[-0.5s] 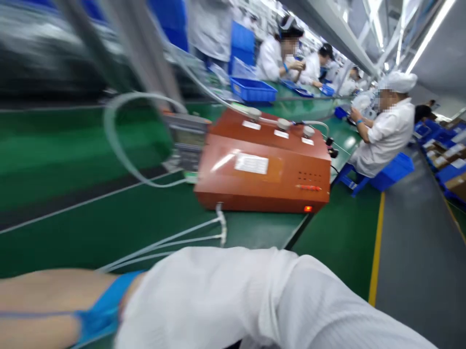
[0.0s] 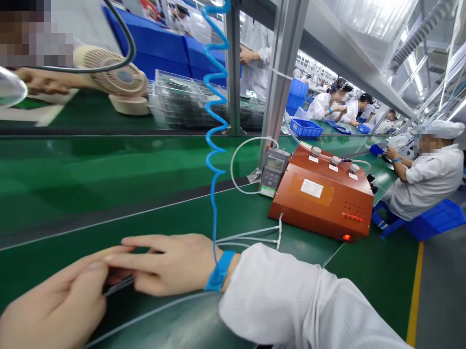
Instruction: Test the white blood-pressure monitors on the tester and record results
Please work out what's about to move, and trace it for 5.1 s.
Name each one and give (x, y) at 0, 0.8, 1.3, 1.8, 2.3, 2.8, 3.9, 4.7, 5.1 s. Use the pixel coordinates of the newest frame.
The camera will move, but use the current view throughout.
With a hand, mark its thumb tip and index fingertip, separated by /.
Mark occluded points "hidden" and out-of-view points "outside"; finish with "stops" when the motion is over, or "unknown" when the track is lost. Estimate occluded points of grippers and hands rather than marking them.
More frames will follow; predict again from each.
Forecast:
right hand: (136, 271)/(109, 264) (135, 280)/(70, 287) (140, 275)/(69, 284) (137, 296)/(51, 320) (132, 293)/(68, 307) (139, 269)/(163, 274) (150, 273)/(155, 280) (148, 279)/(148, 288) (146, 281)/(147, 287)

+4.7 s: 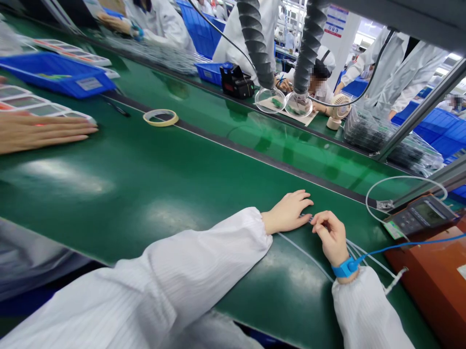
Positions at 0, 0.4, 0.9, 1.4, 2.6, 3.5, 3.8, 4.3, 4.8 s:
right hand: (317, 225)/(316, 230) (317, 226)/(316, 229) (311, 222)/(313, 225) (314, 216)/(319, 228) (312, 219)/(308, 214) stops

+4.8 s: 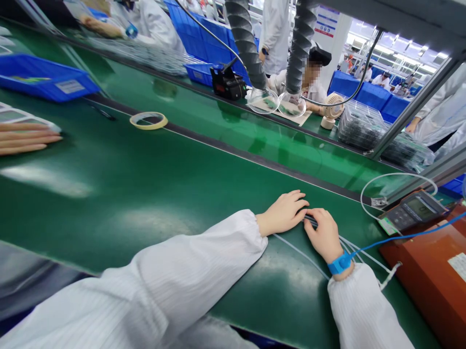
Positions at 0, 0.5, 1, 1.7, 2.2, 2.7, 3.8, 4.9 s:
white blood-pressure monitor with orange buttons: hidden hidden hidden hidden (166, 169) (166, 169) (315, 201) (306, 196)
translucent tester air tube: (362, 253) (362, 253) (362, 253) (362, 253) (362, 253) (362, 253) (361, 250) (347, 239)
left hand: (305, 211)/(308, 206) (305, 210)/(308, 206) (305, 210)/(308, 206) (305, 210)/(308, 206) (305, 210)/(308, 206) (287, 196)/(290, 186) (309, 188)/(310, 186) (305, 189)/(304, 180)
right hand: (307, 220)/(303, 214) (307, 219)/(303, 214) (307, 219)/(303, 214) (307, 220)/(303, 214) (307, 220)/(303, 214) (307, 219)/(303, 219) (317, 211)/(311, 205) (307, 226)/(306, 227)

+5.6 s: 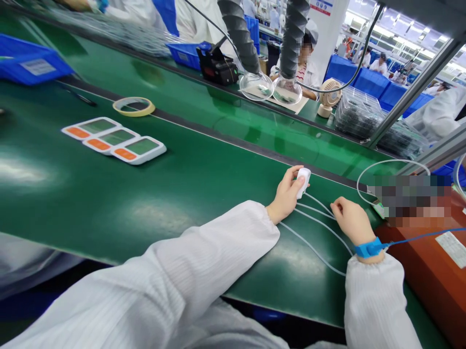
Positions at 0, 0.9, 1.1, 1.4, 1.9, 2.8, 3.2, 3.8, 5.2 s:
white blood-pressure monitor with orange buttons: (303, 181) (305, 183) (306, 184) (304, 182) (311, 191) (311, 193) (311, 194) (312, 194) (323, 191)
translucent tester air tube: (328, 210) (322, 199) (322, 199) (357, 232) (358, 232) (356, 228) stops
left hand: (304, 176)/(303, 169) (306, 179)/(305, 171) (307, 180)/(306, 171) (305, 178)/(304, 170) (315, 185)/(315, 179) (316, 187)/(319, 182) (316, 188)/(321, 182) (316, 189)/(322, 183) (324, 201)/(323, 189)
right hand: (333, 206)/(336, 211) (334, 203)/(328, 188) (318, 202)/(312, 191) (319, 202)/(315, 202) (325, 196)/(320, 192) (321, 198)/(319, 200) (320, 199)/(317, 201) (319, 199)/(316, 202) (327, 195)/(328, 182)

